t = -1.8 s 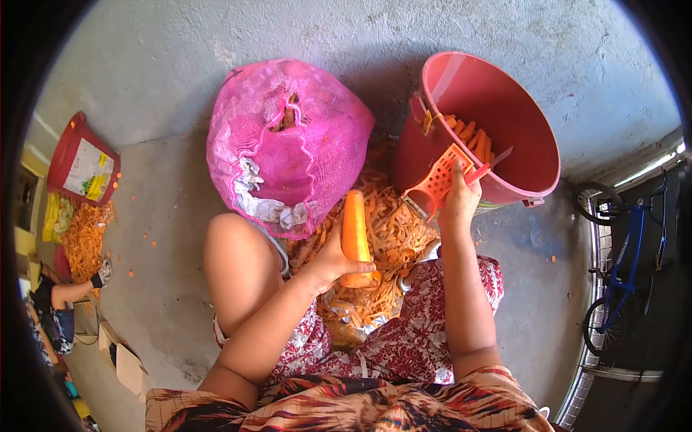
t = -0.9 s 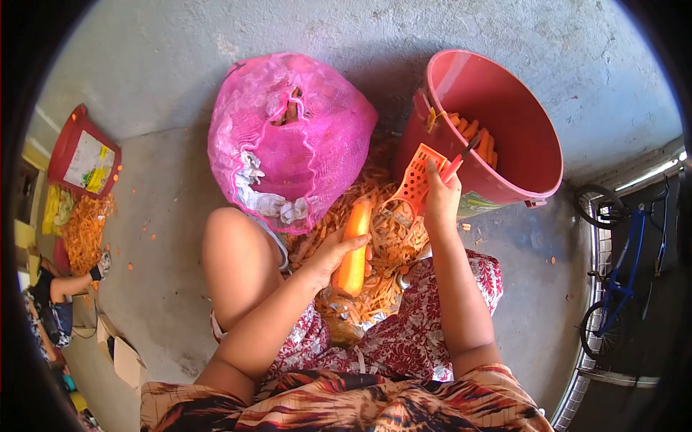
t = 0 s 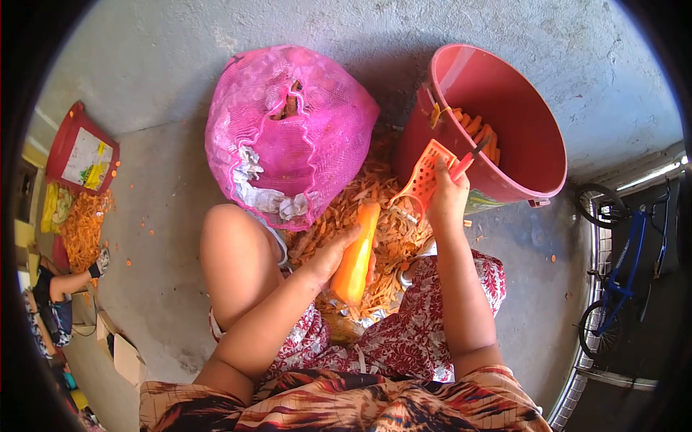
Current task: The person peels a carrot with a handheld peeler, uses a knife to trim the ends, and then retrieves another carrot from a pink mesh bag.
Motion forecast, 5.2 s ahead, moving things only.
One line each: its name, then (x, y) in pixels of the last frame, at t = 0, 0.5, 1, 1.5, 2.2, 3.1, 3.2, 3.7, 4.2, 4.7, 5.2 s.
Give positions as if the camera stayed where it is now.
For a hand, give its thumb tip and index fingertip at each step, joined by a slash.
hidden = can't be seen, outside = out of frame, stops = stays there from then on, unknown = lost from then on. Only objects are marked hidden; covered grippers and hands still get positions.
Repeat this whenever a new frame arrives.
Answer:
large peeled carrot: (356, 254) (335, 236) (350, 258) (352, 262) (357, 262) (336, 238) (337, 238) (342, 240) (343, 250) (343, 260) (338, 269)
orange plastic grater-peeler: (424, 177) (404, 241) (388, 204) (423, 186) (428, 184) (397, 255) (396, 255) (395, 255) (397, 256) (394, 257) (390, 265)
red-handled knife: (466, 162) (394, 212) (426, 187) (464, 169) (469, 173) (383, 224) (383, 225) (381, 224) (382, 227) (383, 229) (380, 241)
left hand: (357, 226)/(374, 245) (353, 229)/(348, 221) (349, 220)/(370, 243) (353, 227)/(368, 254) (365, 244)/(361, 241) (352, 238)/(332, 223) (355, 240)/(334, 226) (359, 240)/(341, 228) (360, 249)/(348, 234) (360, 256)/(364, 253) (359, 269)/(361, 264)
right hand: (440, 156)/(434, 161) (395, 227)/(396, 222) (399, 187)/(401, 190) (441, 166)/(440, 177) (445, 166)/(442, 173) (391, 242)/(389, 235) (390, 243)/(387, 235) (388, 241)/(385, 235) (392, 242)/(390, 240) (384, 242)/(379, 235) (390, 252)/(375, 245)

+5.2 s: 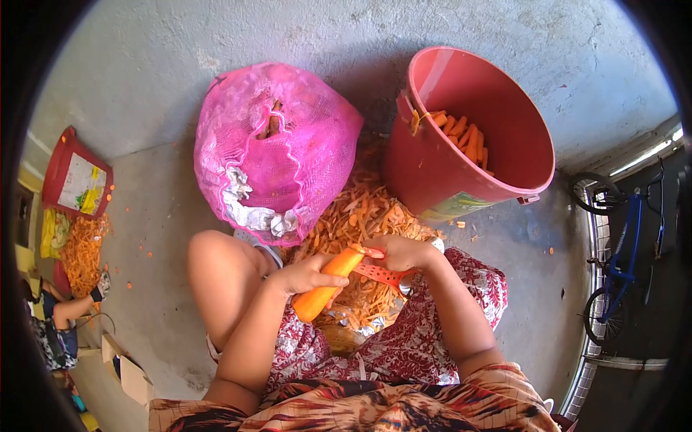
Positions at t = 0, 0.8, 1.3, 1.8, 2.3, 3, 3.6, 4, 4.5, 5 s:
large peeled carrot: (328, 283) (310, 235) (293, 216) (298, 217) (300, 219) (309, 224) (312, 225) (315, 229) (333, 233) (318, 233)
orange plastic grater-peeler: (381, 274) (366, 259) (350, 258) (340, 271) (336, 277) (337, 271) (334, 277) (331, 272) (330, 277) (394, 197)
red-handled knife: (369, 252) (352, 235) (354, 219) (345, 230) (344, 240) (349, 239) (350, 240) (349, 245) (385, 220) (426, 190)
left hand: (348, 282)/(350, 276) (300, 214)/(307, 219) (277, 214)/(278, 208) (287, 216)/(284, 209) (285, 226)/(284, 211) (291, 226)/(290, 217) (295, 231)/(292, 219) (297, 232)/(296, 220) (323, 230)/(321, 220) (299, 212)/(307, 217)
right hand: (379, 262)/(364, 256) (363, 251)/(367, 255) (341, 238)/(337, 243) (334, 250)/(331, 256) (330, 256)/(329, 260) (338, 251)/(333, 246) (332, 251)/(326, 256) (341, 253)/(336, 248) (334, 242)/(324, 243) (409, 182)/(405, 187)

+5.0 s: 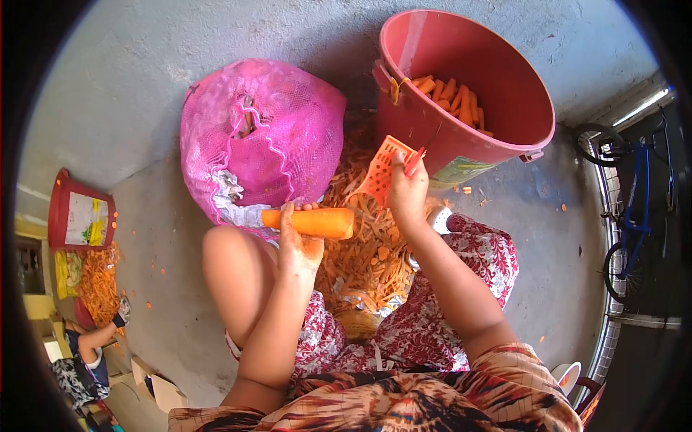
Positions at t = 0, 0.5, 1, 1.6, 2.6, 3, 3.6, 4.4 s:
large peeled carrot: (309, 222) (312, 226) (314, 230) (311, 244) (307, 215) (327, 219) (344, 254) (351, 284)
orange plastic grater-peeler: (382, 173) (400, 163) (370, 186) (386, 176) (389, 170) (378, 174) (361, 200) (416, 201)
red-handled knife: (415, 160) (439, 155) (404, 161) (418, 157) (423, 169) (417, 164) (389, 174) (419, 169)
left hand: (286, 205)/(295, 209) (289, 210)/(297, 211) (297, 210)/(301, 216) (285, 225)/(292, 225) (280, 215)/(285, 210) (278, 209)/(303, 204) (332, 222)/(354, 227) (368, 315)/(380, 290)
right hand: (395, 154)/(392, 160) (419, 144)/(415, 153) (381, 163)/(379, 171) (400, 160)/(396, 163) (399, 167)/(409, 171) (390, 161)/(394, 163) (367, 184)/(371, 175) (417, 188)/(426, 181)

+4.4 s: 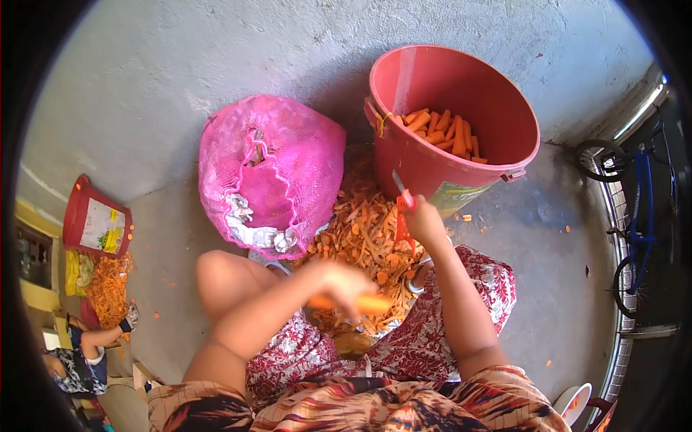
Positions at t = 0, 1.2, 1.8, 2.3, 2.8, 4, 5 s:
large peeled carrot: (348, 303) (419, 129) (419, 129) (419, 129) hidden hidden hidden
orange plastic grater-peeler: (403, 224) (354, 242) (353, 248) (355, 239) (359, 233) (341, 329) (357, 319)
red-handled knife: (405, 194) (337, 226) (337, 230) (346, 216) (389, 208) (345, 298) (363, 288)
carrot with rough brownish skin: hidden hidden hidden (238, 157) (325, 291) (292, 296) (310, 277)
left hand: (352, 323)/(365, 302) (297, 126)/(292, 121) (287, 135)/(282, 126) (213, 140)/(231, 135) (310, 267)/(329, 267) (276, 295)/(273, 292) (288, 275)/(297, 268)
right hand: (403, 212)/(413, 205) (356, 231)/(360, 225) (352, 235)/(359, 228) (359, 229)/(360, 218) (363, 216)/(366, 216) (340, 317)/(350, 312) (352, 309)/(355, 310)

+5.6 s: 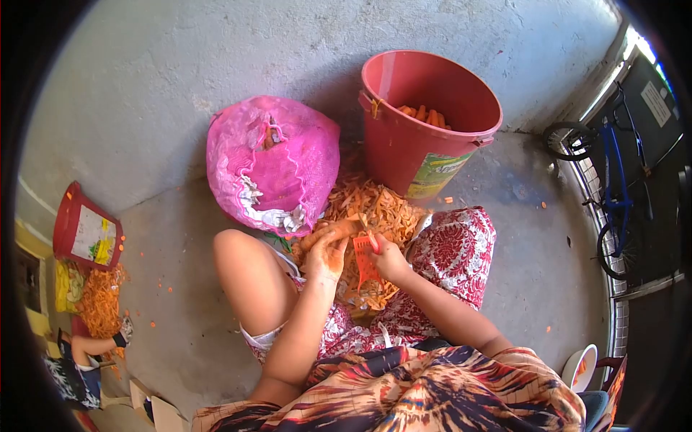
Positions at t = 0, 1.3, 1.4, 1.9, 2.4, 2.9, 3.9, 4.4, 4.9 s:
orange plastic grater-peeler: (367, 260) (364, 270) (363, 270) (362, 269) (363, 269) (364, 267) (371, 211) (351, 226) (359, 224)
red-handled knife: (371, 237) (369, 248) (370, 249) (369, 247) (369, 246) (370, 244) (397, 192) (370, 205) (384, 197)
carrot with rough brownish skin: (331, 234) (337, 236) (336, 235) (337, 233) (339, 233) (344, 232) (345, 245) (348, 258) (353, 254)
left hand: (330, 232)/(329, 225) (329, 238)/(328, 229) (331, 239)/(329, 228) (330, 238)/(330, 227) (335, 243)/(329, 228) (333, 229)/(339, 224) (337, 225)/(356, 225) (342, 229)/(356, 229) (341, 224)/(361, 223)
right hand: (368, 250)/(372, 247) (365, 265)/(358, 255) (366, 267)/(358, 256) (363, 257)/(362, 252) (364, 258)/(357, 250) (365, 254)/(367, 249) (378, 197)/(380, 196) (361, 211)/(360, 205) (365, 206)/(363, 202)

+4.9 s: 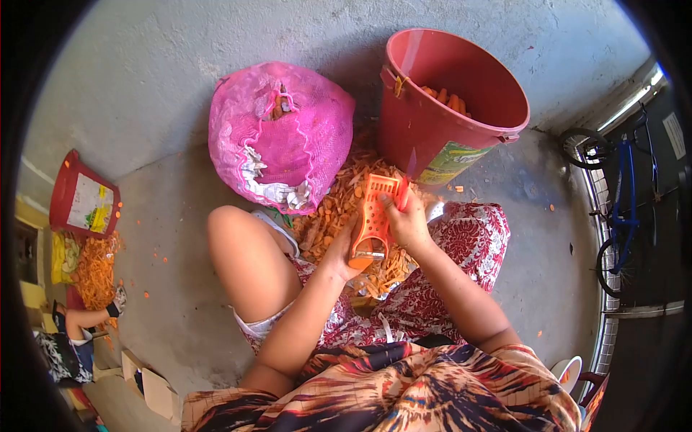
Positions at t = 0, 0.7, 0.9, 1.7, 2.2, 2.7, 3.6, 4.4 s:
orange plastic grater-peeler: (374, 214) (397, 195) (373, 220) (389, 205) (389, 213) (373, 233) (380, 225) (378, 227)
red-handled knife: (404, 187) (428, 173) (402, 191) (421, 182) (424, 185) (395, 209) (409, 199) (404, 202)
carrot with rough brownish skin: (362, 244) (366, 241) (366, 250) (364, 255) (369, 253) (370, 261) stops
left hand: (353, 211)/(374, 211) (361, 222)/(378, 228) (358, 216)/(377, 220) (365, 230)/(381, 243) (366, 223)/(385, 231) (363, 225)/(383, 233) (365, 223)/(381, 222) (363, 222)/(381, 222)
right hand: (382, 195)/(381, 189) (406, 178)/(405, 176) (380, 202)/(379, 198) (398, 188)/(400, 186) (398, 193)/(398, 188) (380, 215)/(382, 212) stops

